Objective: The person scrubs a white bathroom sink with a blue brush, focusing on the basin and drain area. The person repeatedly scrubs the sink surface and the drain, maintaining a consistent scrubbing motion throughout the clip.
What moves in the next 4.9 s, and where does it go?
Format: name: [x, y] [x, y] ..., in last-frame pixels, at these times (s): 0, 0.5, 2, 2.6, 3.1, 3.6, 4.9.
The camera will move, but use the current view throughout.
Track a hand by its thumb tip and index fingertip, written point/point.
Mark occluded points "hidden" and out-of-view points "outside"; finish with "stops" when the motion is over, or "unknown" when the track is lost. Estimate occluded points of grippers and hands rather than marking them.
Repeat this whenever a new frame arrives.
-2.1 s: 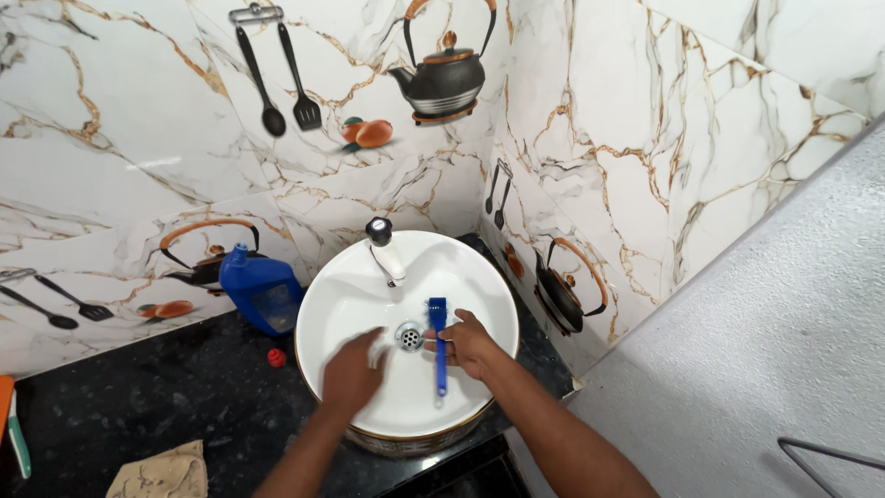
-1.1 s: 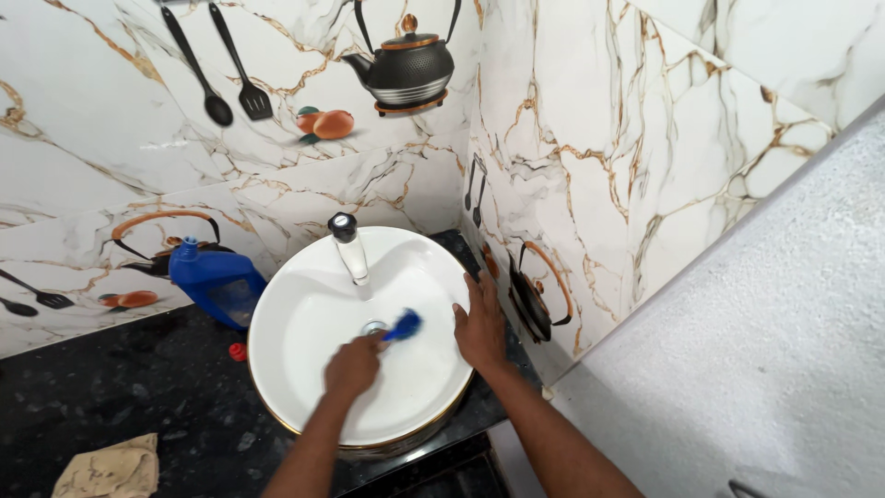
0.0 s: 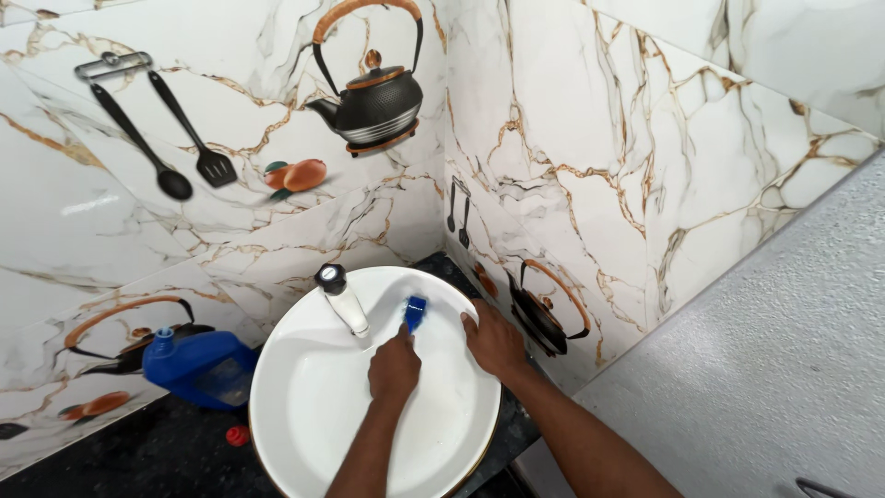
blue scrub brush: [412, 318] [429, 339] [389, 328] [431, 347] [427, 328] [402, 353] [416, 317]
left hand: [410, 340]/[405, 326] [416, 363]/[418, 350] [377, 343]/[378, 339] [421, 355]/[425, 350] [420, 345]/[418, 338] [394, 368]/[391, 359] [412, 332]/[411, 324]

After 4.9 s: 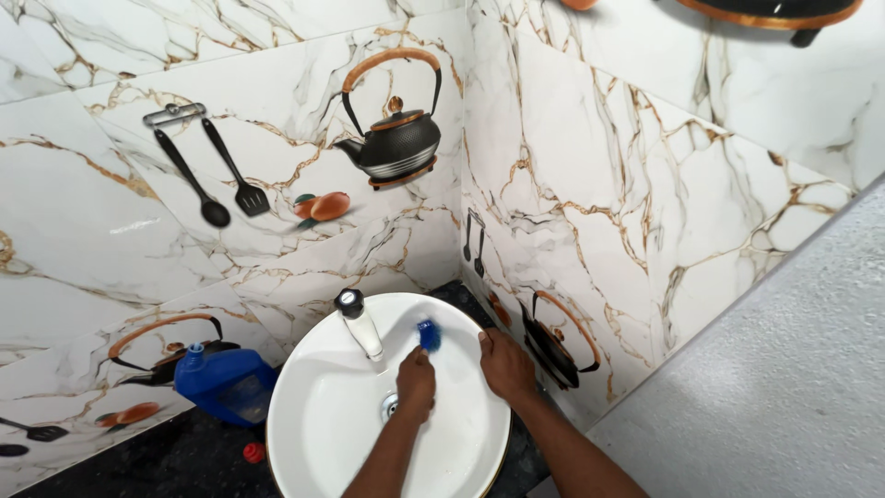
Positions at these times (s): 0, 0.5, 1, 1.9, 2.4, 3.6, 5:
blue scrub brush: [427, 340] [456, 344] [438, 318] [473, 343] [440, 319] [450, 358] [458, 366]
left hand: [422, 355]/[423, 348] [447, 357]/[452, 358] [446, 335]/[434, 319] [471, 374]/[469, 346] [445, 360]/[430, 319] [447, 389]/[445, 356] [450, 406]/[456, 364]

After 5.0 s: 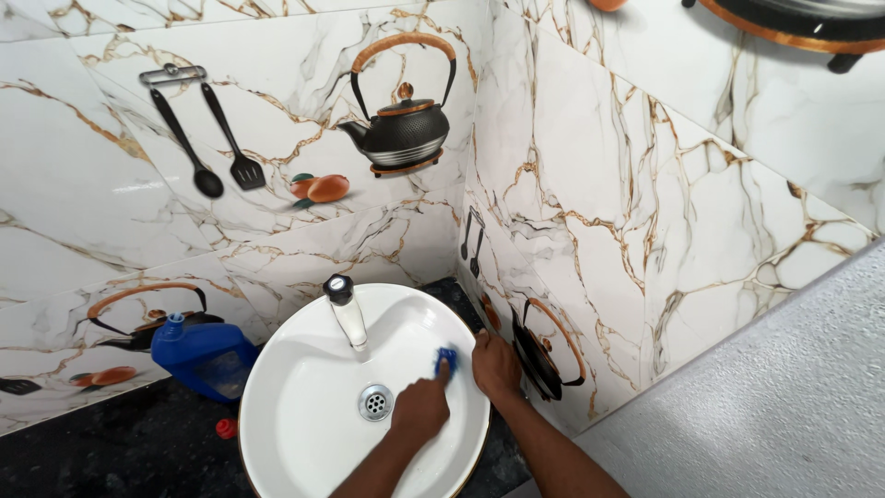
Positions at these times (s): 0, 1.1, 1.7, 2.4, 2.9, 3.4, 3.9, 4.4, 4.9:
blue scrub brush: [444, 364] [420, 344] [441, 366] [406, 379] [319, 379] [374, 402] [402, 338] [371, 367] [367, 364]
left hand: [432, 403]/[442, 361] [409, 372]/[418, 337] [438, 396]/[441, 362] [400, 406]/[401, 372] [324, 401]/[315, 373] [372, 393]/[373, 401] [291, 419]/[288, 389] [293, 427]/[290, 396] [297, 424]/[293, 393]
right hand: [482, 330]/[479, 349] [483, 329]/[480, 351] [482, 330]/[480, 348] [480, 327]/[480, 346] [455, 332]/[458, 323] [367, 423]/[373, 404] [414, 348]/[412, 339] [383, 373]/[385, 367] [377, 374]/[383, 367]

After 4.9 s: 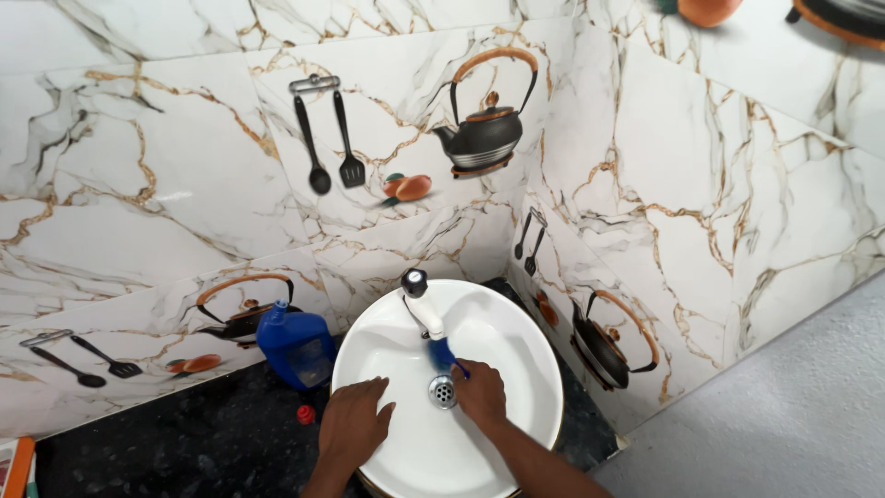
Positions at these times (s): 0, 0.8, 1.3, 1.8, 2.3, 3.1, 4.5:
blue scrub brush: [445, 357] [478, 313] [467, 318] [467, 325] [461, 336] [455, 349] [365, 422]
left hand: [391, 406]/[385, 379] [373, 404]/[383, 380] [371, 404]/[386, 372] [369, 401]/[383, 362] [370, 399]/[379, 364] [371, 397]/[377, 363] [322, 385]/[323, 370]
right hand: [456, 366]/[458, 362] [483, 332]/[482, 313] [469, 344]/[474, 321] [468, 351]/[474, 327] [463, 356]/[468, 337] [458, 368]/[461, 350] [382, 422]/[374, 419]

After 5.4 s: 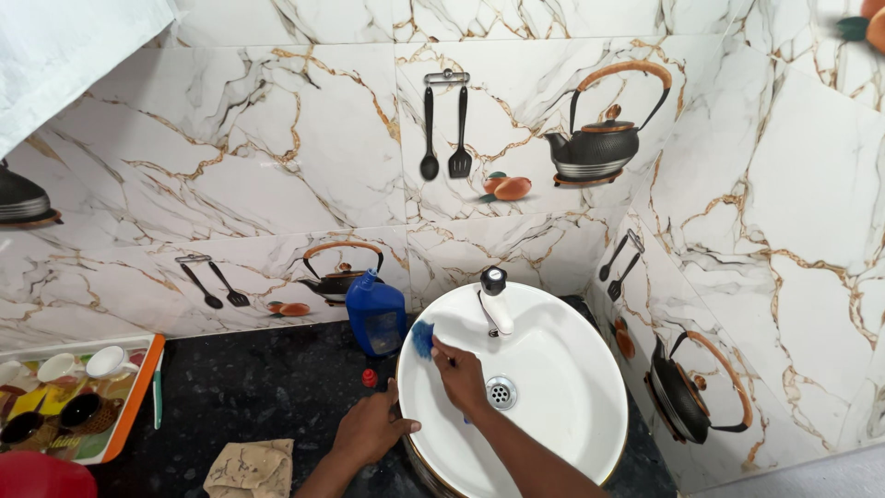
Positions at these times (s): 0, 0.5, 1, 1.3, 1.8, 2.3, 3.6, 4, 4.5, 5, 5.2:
blue scrub brush: [426, 343] [432, 330] [421, 354] [429, 357] [438, 344] [492, 356] [470, 391] [476, 380] [470, 371] [459, 359] [429, 385]
left hand: [418, 427]/[390, 381] [421, 425]/[388, 368] [419, 436]/[391, 361] [419, 434]/[391, 358] [418, 431]/[387, 357] [422, 426]/[392, 357] [422, 427]/[397, 354] [433, 414]/[398, 356] [398, 374]/[391, 351] stops
right hand: [431, 353]/[431, 339] [438, 337]/[440, 328] [430, 358]/[432, 347] [435, 361]/[437, 355] [441, 354]/[444, 352] [503, 373]/[504, 373] [474, 400]/[476, 387] [483, 388]/[482, 377] [481, 379]/[474, 366] [469, 366]/[461, 357] [445, 391]/[431, 382]

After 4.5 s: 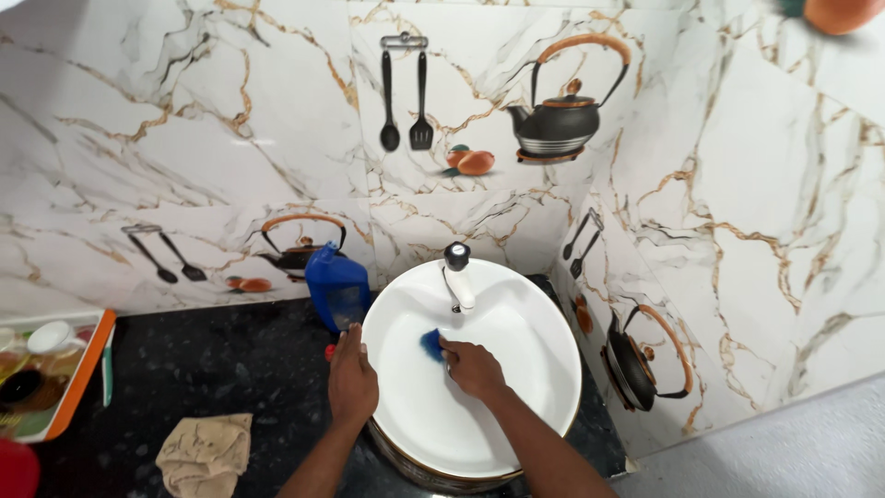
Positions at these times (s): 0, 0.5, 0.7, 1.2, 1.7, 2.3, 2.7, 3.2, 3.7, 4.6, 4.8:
blue scrub brush: [436, 347] [425, 336] [395, 361] [406, 353] [408, 323] [433, 339] [467, 359] [484, 366] [466, 373] [471, 380] [463, 371]
right hand: [445, 355]/[440, 343] [435, 343]/[427, 334] [410, 367]/[396, 358] [418, 362]/[413, 357] [419, 332]/[413, 322] [446, 351]/[437, 338] [482, 367]/[469, 354] [493, 376]/[488, 369] [481, 378]/[472, 368] [481, 388]/[474, 378] [473, 379]/[466, 365]

